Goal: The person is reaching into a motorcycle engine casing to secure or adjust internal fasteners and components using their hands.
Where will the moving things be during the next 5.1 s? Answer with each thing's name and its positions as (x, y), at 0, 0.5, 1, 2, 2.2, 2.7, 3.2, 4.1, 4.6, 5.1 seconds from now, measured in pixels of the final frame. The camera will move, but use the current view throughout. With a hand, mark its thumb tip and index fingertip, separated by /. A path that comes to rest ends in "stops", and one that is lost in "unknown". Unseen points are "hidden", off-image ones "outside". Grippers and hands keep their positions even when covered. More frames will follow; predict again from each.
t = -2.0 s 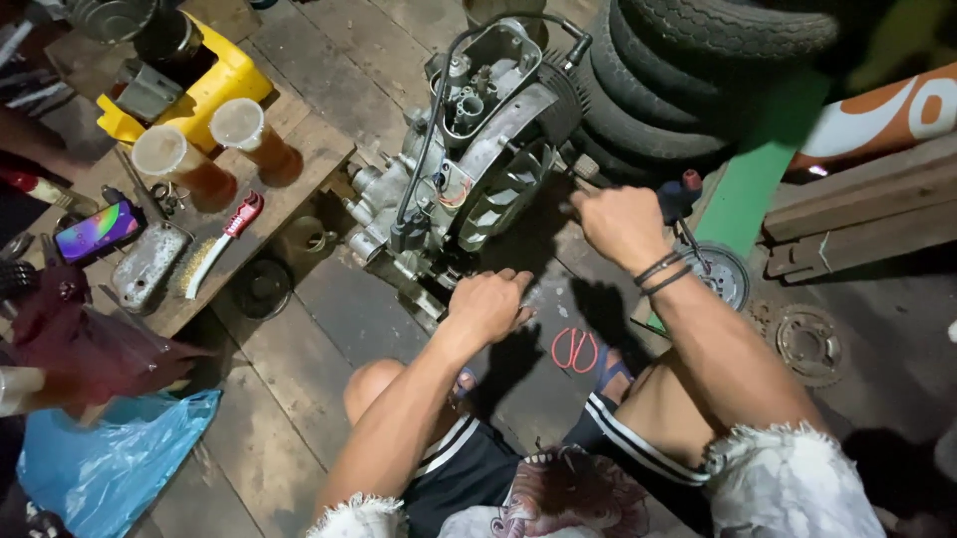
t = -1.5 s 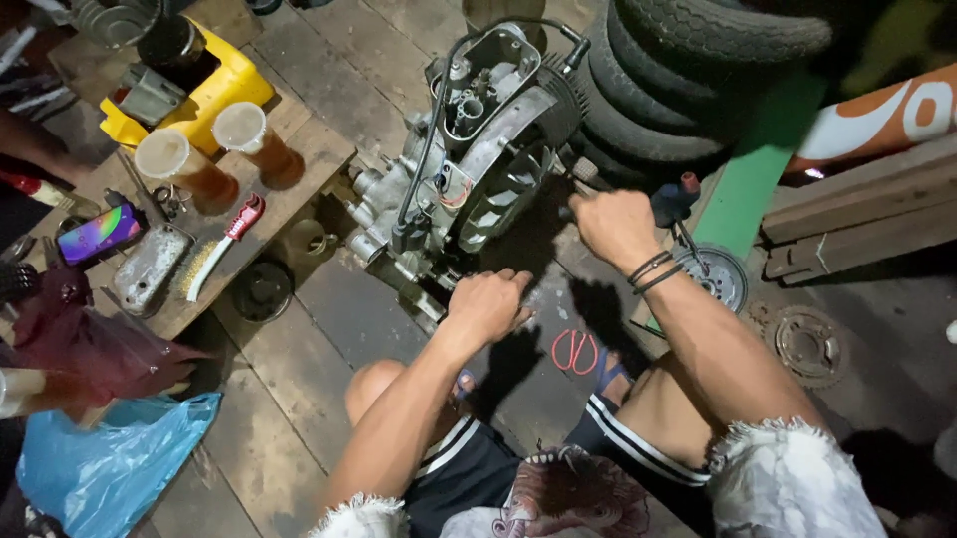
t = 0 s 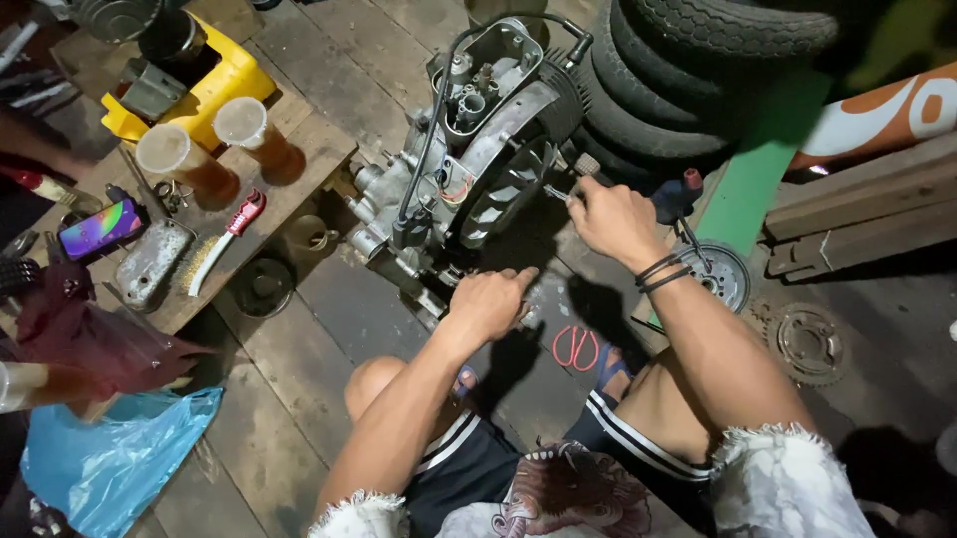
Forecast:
slim metal hand tool: (558, 194) (546, 197) (545, 195) (547, 189) (542, 203) (545, 203) (545, 198) (535, 201) stops
right hand: (577, 202)/(588, 201) (558, 211)/(566, 209) (556, 203)/(560, 200) (552, 199)/(553, 200) (544, 206)/(543, 210) (542, 206)/(546, 207) (545, 204)/(549, 202) (535, 207)/(546, 218) (532, 211)/(537, 219) (530, 208)/(537, 219)

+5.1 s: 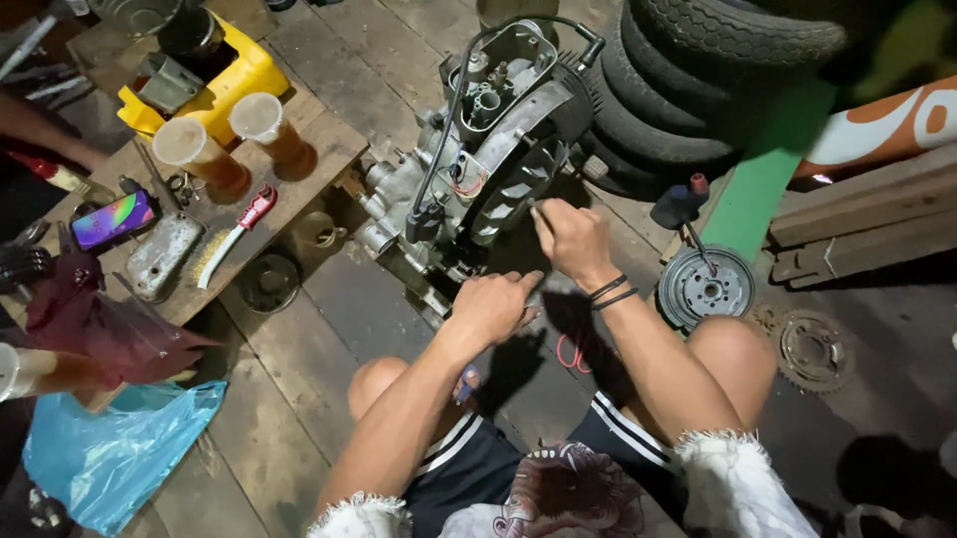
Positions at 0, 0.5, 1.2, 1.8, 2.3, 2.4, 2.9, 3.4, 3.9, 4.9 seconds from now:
slim metal hand tool: (535, 205) (551, 187) (548, 186) (554, 185) (549, 185) (551, 184) (553, 183) (551, 183) (550, 189) (622, 163)
right hand: (535, 209)/(542, 221) (556, 196)/(556, 197) (552, 198)/(553, 198) (559, 194)/(556, 195) (554, 195)/(553, 194) (553, 195)/(552, 194) (556, 195)/(554, 193) (555, 195)/(557, 193) (551, 200)/(555, 197) (625, 171)/(625, 158)

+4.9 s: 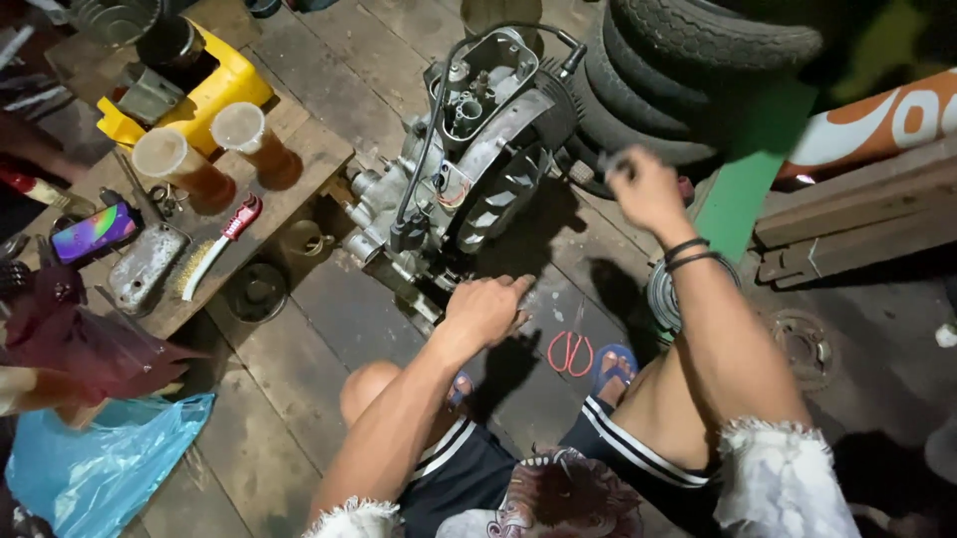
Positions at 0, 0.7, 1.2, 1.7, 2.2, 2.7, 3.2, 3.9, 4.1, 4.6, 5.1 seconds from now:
slim metal hand tool: (612, 166) (583, 182) (578, 182) (575, 180) (572, 183) (573, 183) (574, 188) (538, 200) (545, 193) (540, 197) (533, 207)
left hand: (520, 318)/(523, 282) (519, 317)/(520, 282) (520, 261)/(514, 223) (513, 265)/(498, 214) (516, 276)/(507, 217) (502, 274)/(490, 220) (495, 286)/(480, 231) (495, 295)/(477, 250) (495, 292)/(479, 253) (484, 257)/(472, 240) (488, 256)/(477, 234)
right hand: (615, 174)/(615, 161) (601, 194)/(601, 181) (596, 186)/(592, 182) (593, 188)/(589, 181) (591, 192)/(589, 186) (594, 192)/(591, 187) (590, 197)/(589, 190) (547, 211)/(548, 205) (551, 205)/(550, 203) (548, 211)/(544, 202) (537, 214)/(536, 207)

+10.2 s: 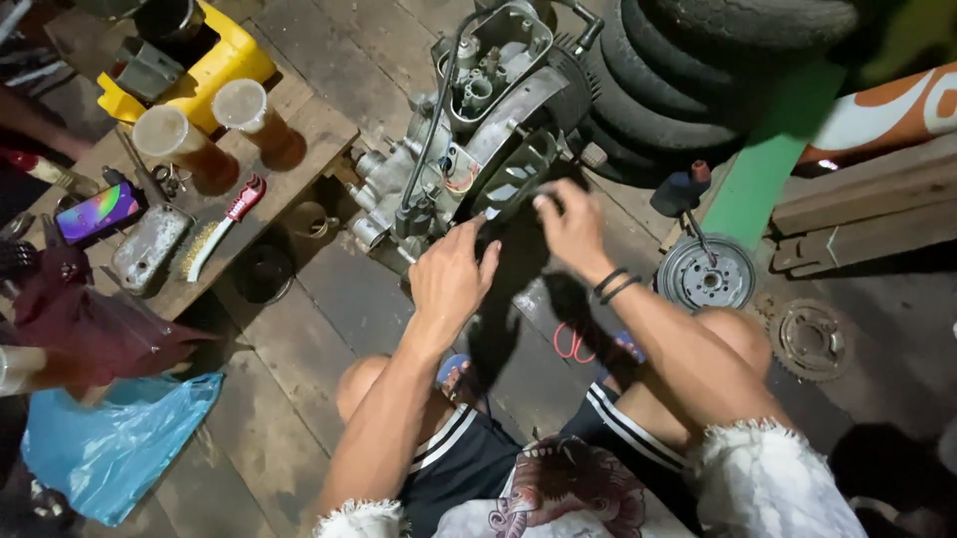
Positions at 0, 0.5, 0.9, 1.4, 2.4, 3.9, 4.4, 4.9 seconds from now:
slim metal hand tool: (537, 191) (544, 186) (533, 198) (528, 207) (521, 210) (545, 184) stops
right hand: (539, 200)/(538, 193) (549, 197)/(551, 189) (537, 209)/(536, 202) (534, 214)/(533, 208) (523, 221)/(524, 213) (550, 196)/(551, 191) (543, 197)/(544, 190) (550, 200)/(552, 193)

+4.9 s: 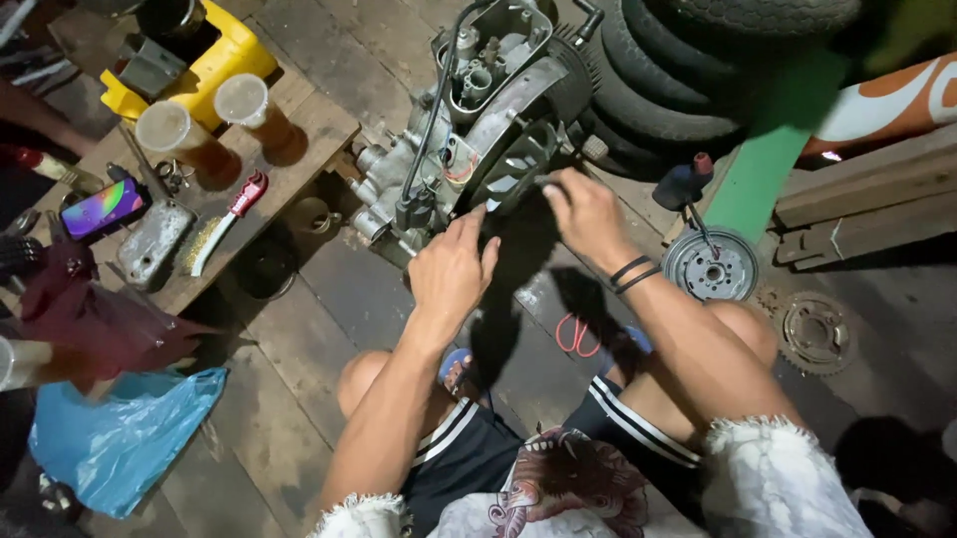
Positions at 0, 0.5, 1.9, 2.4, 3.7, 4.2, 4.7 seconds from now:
slim metal hand tool: (541, 181) (571, 157) (558, 173) (550, 176) (550, 171) (542, 176) (536, 183)
right hand: (550, 192)/(551, 185) (574, 174)/(577, 157) (556, 181)/(557, 176) (548, 181)/(550, 173) (552, 178)/(552, 175) (545, 185)/(546, 180) (539, 190)/(539, 186)

